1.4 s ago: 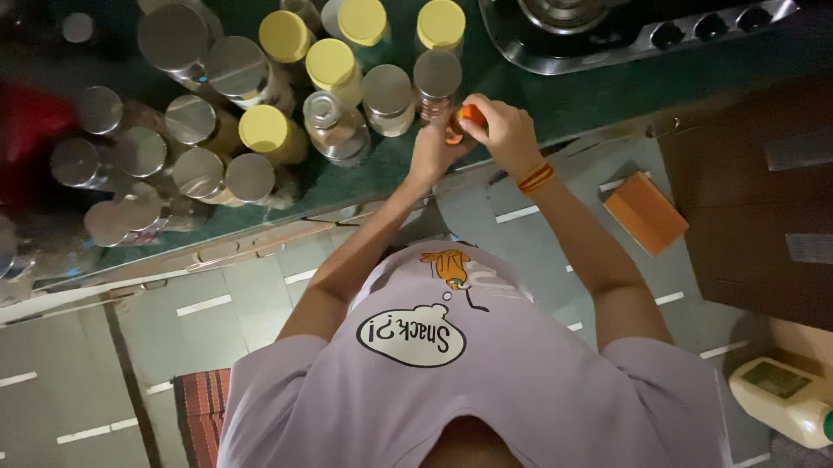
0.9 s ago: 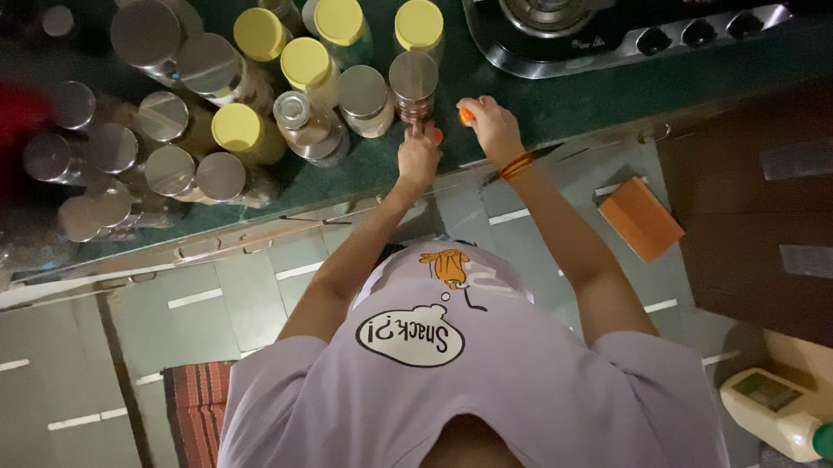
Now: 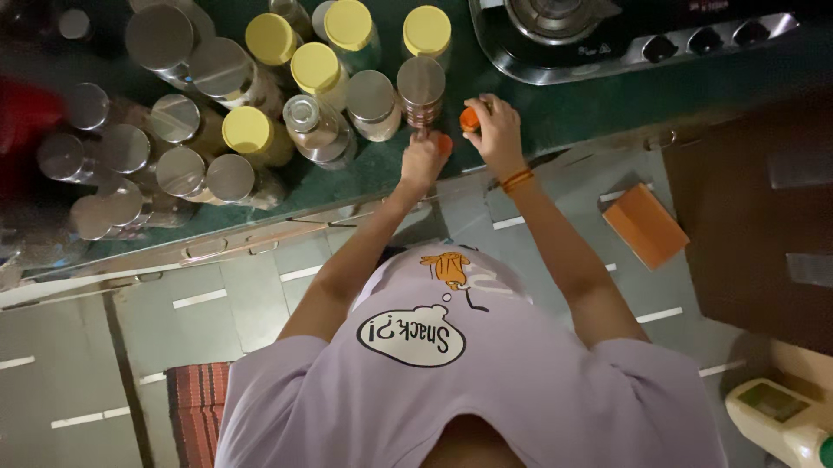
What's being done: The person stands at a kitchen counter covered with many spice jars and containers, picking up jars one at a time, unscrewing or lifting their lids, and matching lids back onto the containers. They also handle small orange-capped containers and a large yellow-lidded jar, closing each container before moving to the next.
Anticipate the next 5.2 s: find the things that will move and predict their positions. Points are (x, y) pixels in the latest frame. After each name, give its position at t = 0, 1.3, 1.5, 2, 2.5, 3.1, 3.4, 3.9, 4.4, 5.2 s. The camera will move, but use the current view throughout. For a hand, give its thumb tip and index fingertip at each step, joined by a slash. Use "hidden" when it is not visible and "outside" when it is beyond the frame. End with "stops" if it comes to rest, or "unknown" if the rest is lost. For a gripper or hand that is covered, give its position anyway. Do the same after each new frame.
small dark bottle with orange cap: (470, 121) (417, 100) stops
orange bottle cap: (444, 144) (307, 84) (304, 46) (327, 33) (316, 28) (305, 39) (287, 62) (309, 95) (377, 90) (395, 110)
small spice bottle with white mouth: hidden hidden hidden hidden outside outside (280, 53) (325, 102) (377, 101) (391, 120)
left hand: (448, 147)/(438, 139) (314, 92)/(313, 50) outside outside outside (292, 9)/outside (303, 78)/(291, 33) (351, 118)/(336, 78) (400, 115)/(381, 78) (410, 138)/(390, 84)
right hand: (467, 133)/(469, 101) (320, 102)/(314, 68) (320, 69)/(313, 35) (339, 54)/(336, 25) (325, 48)/(323, 17) (319, 60)/(315, 23) (303, 82)/(305, 44) (332, 108)/(315, 77) (394, 106)/(380, 74) (395, 123)/(406, 99)

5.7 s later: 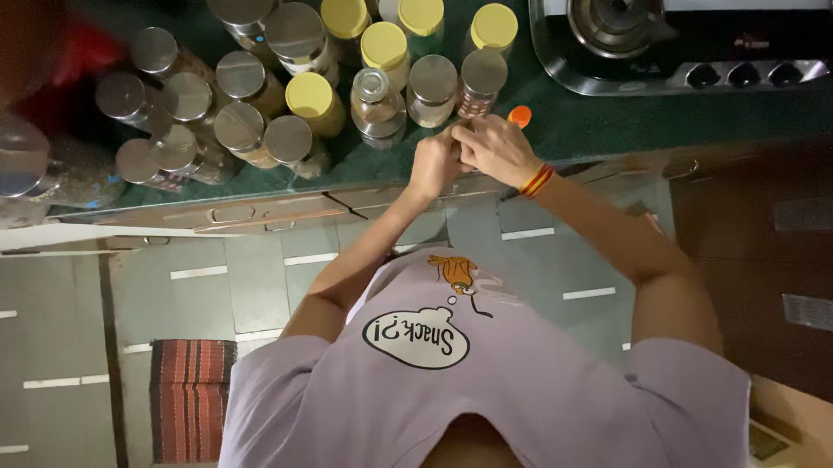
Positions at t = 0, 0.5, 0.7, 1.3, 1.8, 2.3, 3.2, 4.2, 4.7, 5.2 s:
small dark bottle with orange cap: (519, 117) (519, 117) (519, 117) (496, 101) (508, 96) (517, 95) (507, 106) (451, 54) stops
orange bottle cap: (474, 138) (460, 144) (470, 129) (469, 105) (485, 81) (499, 75) (458, 81) stops
small spice bottle with white mouth: (471, 139) (466, 136) (465, 136) (463, 116) (479, 97) (492, 92) (461, 100) stops
steel jar lid: (389, 9) (389, 9) (389, 9) (389, 9) (389, 9) (389, 9) (389, 9) (389, 9) (364, 5) outside
left hand: (475, 164)/(467, 123) (477, 158)/(465, 136) (481, 150)/(467, 121) (478, 132)/(465, 105) (484, 115)/(472, 88) (493, 113)/(480, 85) (454, 142)/(443, 113) (294, 23)/outside (312, 2)/outside (310, 5)/outside
right hand: (466, 143)/(464, 134) (467, 137)/(469, 123) (477, 122)/(493, 105) (484, 112)/(502, 85) (497, 106)/(515, 87) (503, 107)/(529, 85) (489, 128)/(539, 99) outside (375, 5)/outside (369, 21)/outside

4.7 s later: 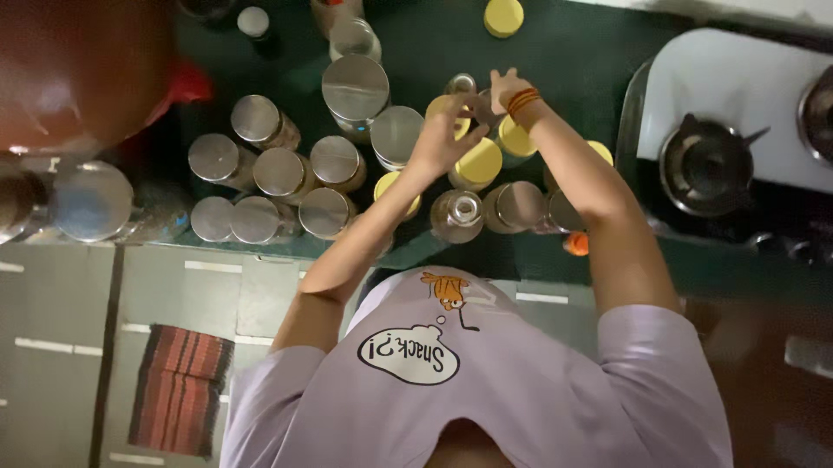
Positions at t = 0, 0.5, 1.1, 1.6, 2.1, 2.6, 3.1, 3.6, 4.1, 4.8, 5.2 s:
steel jar lid: (489, 104) (500, 95) (508, 22) (470, 10) (469, 11) (491, 2) (502, 51) (515, 107) (533, 141) (539, 136) (523, 129)
glass jar with pale contents: (354, 40) (354, 40) (354, 40) (410, 33) (424, 35) (441, 50) (466, 71) (481, 114) (490, 144) (496, 142) (490, 132)
left hand: (486, 130)/(479, 97) (487, 135)/(477, 104) (367, 54)/(353, 27) (396, 60)/(393, 17) (418, 55)/(410, 2) unknown
right hand: (501, 107)/(498, 72) (492, 119)/(495, 75) (505, 55)/outside (458, 31)/outside (453, 29)/outside (476, 30)/outside (496, 89)/(484, 21) (505, 139)/(485, 77) (533, 173)/(510, 126) (535, 169)/(517, 131) (521, 147)/(521, 98)

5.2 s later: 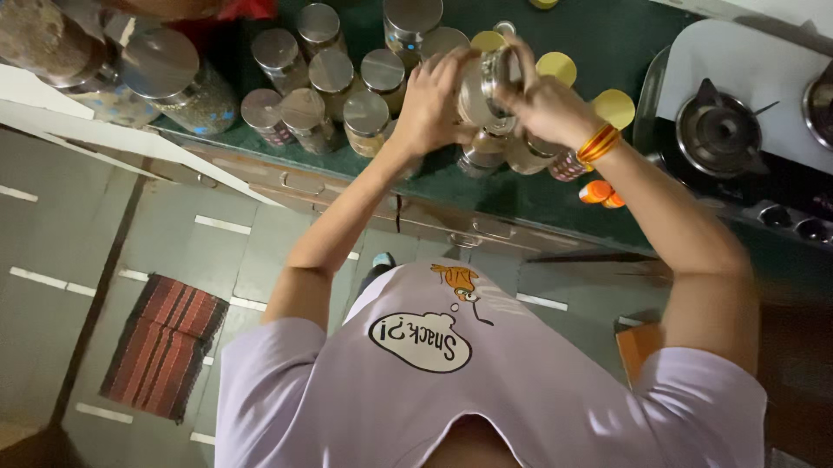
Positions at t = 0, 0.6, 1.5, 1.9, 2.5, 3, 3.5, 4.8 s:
steel jar lid: (502, 82) (498, 111) (478, 146) (463, 175) (467, 188) (501, 178) (536, 167) (574, 126)
glass jar with pale contents: (476, 94) (471, 118) (456, 150) (444, 174) (450, 184) (481, 177) (517, 173) (559, 137)
left hand: (470, 135)/(475, 54) (460, 162)/(475, 88) (455, 191)/(471, 123) (442, 207)/(478, 143) (460, 225)/(483, 166) (486, 215)/(510, 157) (523, 210)/(526, 148) (540, 164)/(548, 114)
right hand: (497, 99)/(504, 48) (488, 128)/(506, 94) (463, 167)/(475, 133) (455, 199)/(471, 170) (469, 208)/(486, 181) (490, 197)/(509, 169) (520, 183)/(532, 155) (545, 153)/(560, 119)

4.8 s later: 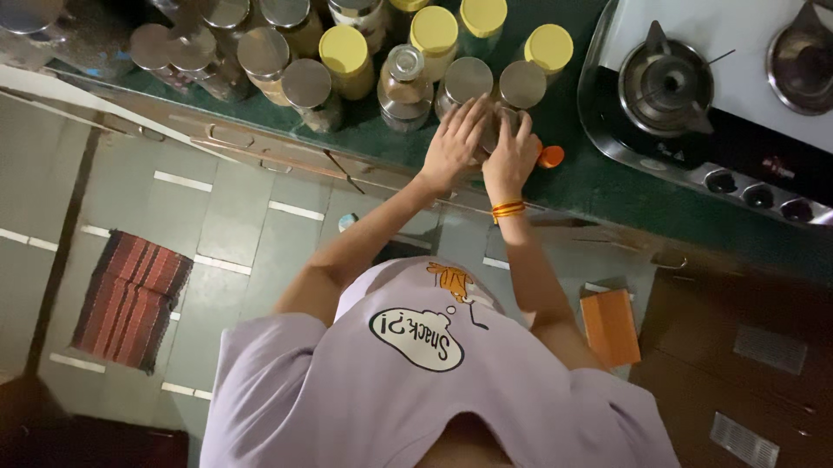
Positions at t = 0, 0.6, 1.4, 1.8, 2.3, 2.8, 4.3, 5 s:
steel jar lid: (502, 127) (513, 121) (492, 113) (429, 196) stops
glass jar with pale contents: (488, 138) (495, 134) (482, 128) (478, 189) stops
steel jar lid: (285, 8) (285, 8) (285, 8) (285, 8) (322, 52) (323, 19) (342, 2) (335, 3)
glass jar with yellowish contents: (301, 34) (301, 34) (301, 34) (301, 34) (320, 72) (287, 46) (286, 26) (270, 34)
left hand: (482, 155)/(488, 104) (487, 140)/(493, 88) (461, 137)/(459, 83) (332, 78)/(332, 51) (229, 62)/(220, 32) (264, 81)/outside (285, 74)/outside (269, 79)/outside
right hand: (487, 143)/(501, 109) (489, 143)/(511, 98) (484, 129)/(517, 87) (377, 95)/(373, 44) (313, 81)/(261, 26) (288, 61)/outside (309, 49)/outside (308, 59)/(228, 1)

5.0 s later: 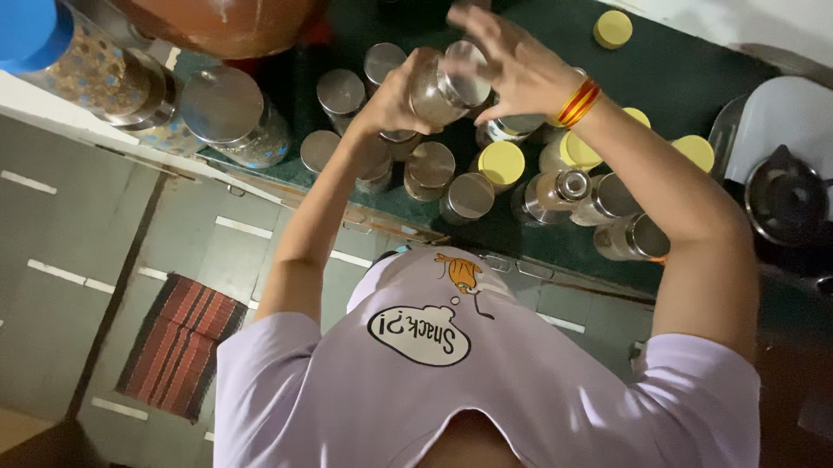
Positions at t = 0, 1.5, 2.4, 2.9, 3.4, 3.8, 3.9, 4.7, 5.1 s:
steel jar lid: (466, 73) (469, 73) (538, 19) (536, 11) outside outside outside (564, 15) (553, 74)
glass jar with yellowish contents: (437, 95) (439, 91) (443, 85) (439, 119) (443, 129) stops
glass jar with red scoop: outside outside outside outside outside outside outside (523, 34) (527, 97)
left hand: (433, 130)/(436, 49) (436, 129)/(443, 49) (445, 123)/(443, 46) (447, 121)/(451, 86) outside outside outside (501, 90)/outside (509, 130)/(507, 42)
right hand: (481, 114)/(443, 69) (480, 84)/(446, 98) (530, 45)/(535, 13) (518, 40)/outside (545, 28)/outside (558, 35)/outside (557, 38)/outside (557, 65)/outside (544, 115)/(515, 53)

